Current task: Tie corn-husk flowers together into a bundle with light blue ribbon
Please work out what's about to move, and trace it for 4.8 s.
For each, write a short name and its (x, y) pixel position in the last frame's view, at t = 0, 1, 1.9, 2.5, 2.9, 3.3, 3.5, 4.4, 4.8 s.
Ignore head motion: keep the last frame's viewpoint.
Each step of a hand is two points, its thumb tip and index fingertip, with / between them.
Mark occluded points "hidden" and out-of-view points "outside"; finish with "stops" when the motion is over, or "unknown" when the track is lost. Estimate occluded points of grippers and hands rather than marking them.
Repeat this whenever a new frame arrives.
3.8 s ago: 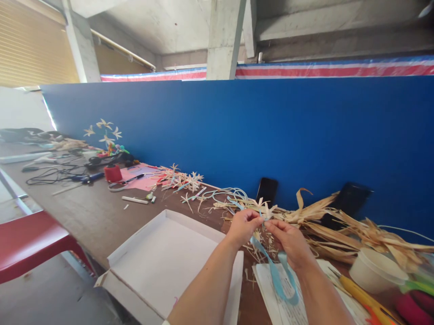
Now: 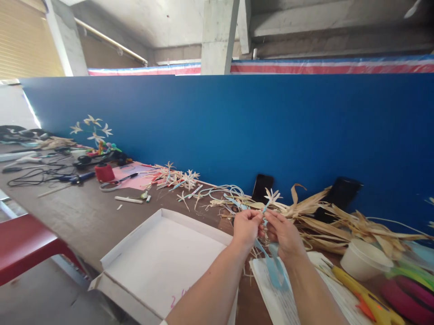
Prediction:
corn-husk flower bunch: (269, 202) (267, 202) (260, 199) (262, 199) (261, 199) (264, 200) (266, 200) (265, 206) (264, 206)
left hand: (268, 210)/(264, 217) (263, 209)/(260, 216) (257, 206)/(257, 212) (256, 208)/(255, 211) (254, 208)/(255, 211) (256, 210)/(258, 213) (258, 211)/(259, 214) (256, 216)/(260, 220) (256, 216)/(259, 219)

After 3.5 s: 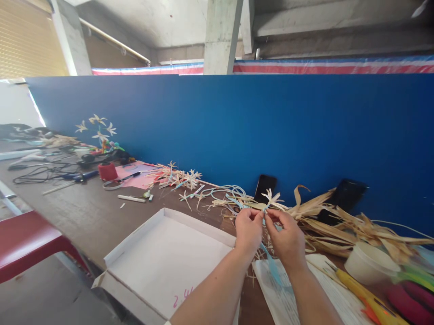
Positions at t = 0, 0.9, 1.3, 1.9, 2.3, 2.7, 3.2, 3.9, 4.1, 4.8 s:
corn-husk flower bunch: (269, 201) (269, 207) (267, 207) (269, 204) (270, 204) (270, 204) (267, 204) (270, 207) (265, 207) (262, 209)
left hand: (261, 212)/(263, 215) (260, 218)/(263, 221) (260, 217)/(263, 220) (264, 213)/(263, 217) (270, 216)/(265, 219) (267, 214)/(265, 217) (263, 219)/(268, 222) (269, 220)/(269, 220) (267, 215)/(262, 216) (267, 211)/(260, 218)
right hand: (267, 216)/(267, 210) (266, 217)/(265, 216) (265, 215)/(266, 217) (266, 213)/(264, 212) (270, 215)/(269, 215) (269, 214)/(269, 216) (267, 214)/(265, 216) (271, 217)/(268, 216) (265, 219)/(263, 219) (264, 220)/(263, 224)

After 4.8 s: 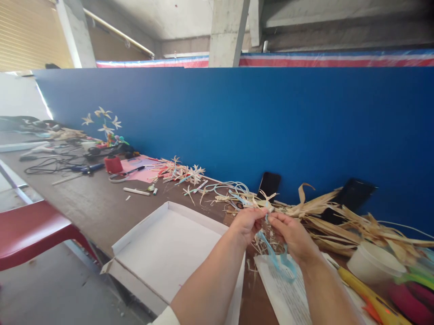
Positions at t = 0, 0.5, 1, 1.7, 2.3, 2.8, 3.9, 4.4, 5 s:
corn-husk flower bunch: (267, 205) (268, 205) (269, 205) (278, 201) (270, 203) (268, 203) (270, 200) (274, 201) (270, 204)
right hand: (268, 216)/(266, 221) (269, 219)/(272, 221) (269, 220)/(274, 224) (280, 211)/(282, 217) (270, 214)/(271, 224) (268, 214)/(269, 220) (271, 212)/(274, 218) (273, 212)/(271, 216) (271, 215)/(268, 210)

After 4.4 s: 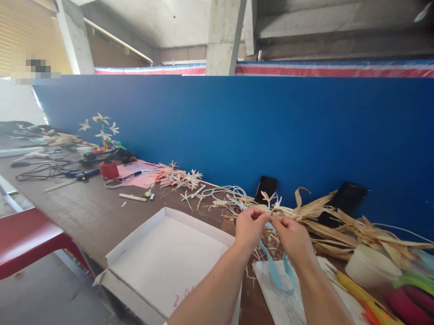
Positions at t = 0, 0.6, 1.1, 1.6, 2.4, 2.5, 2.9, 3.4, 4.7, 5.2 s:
corn-husk flower bunch: (271, 205) (267, 208) (260, 204) (258, 205) (263, 206) stops
right hand: (270, 216)/(268, 220) (268, 220)/(265, 215) (265, 218)/(263, 221) (265, 218)/(263, 221) (270, 219)/(274, 226) (271, 217)/(277, 226) (268, 220)/(271, 226) unknown

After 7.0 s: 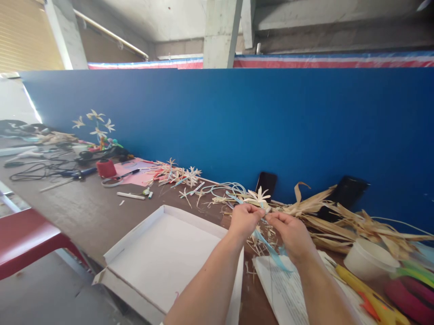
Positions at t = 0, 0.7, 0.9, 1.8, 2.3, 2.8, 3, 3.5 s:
right hand: (266, 215)/(266, 220) (269, 217)/(273, 225) (269, 216)/(272, 225) (268, 214)/(271, 219) (266, 216)/(266, 219) stops

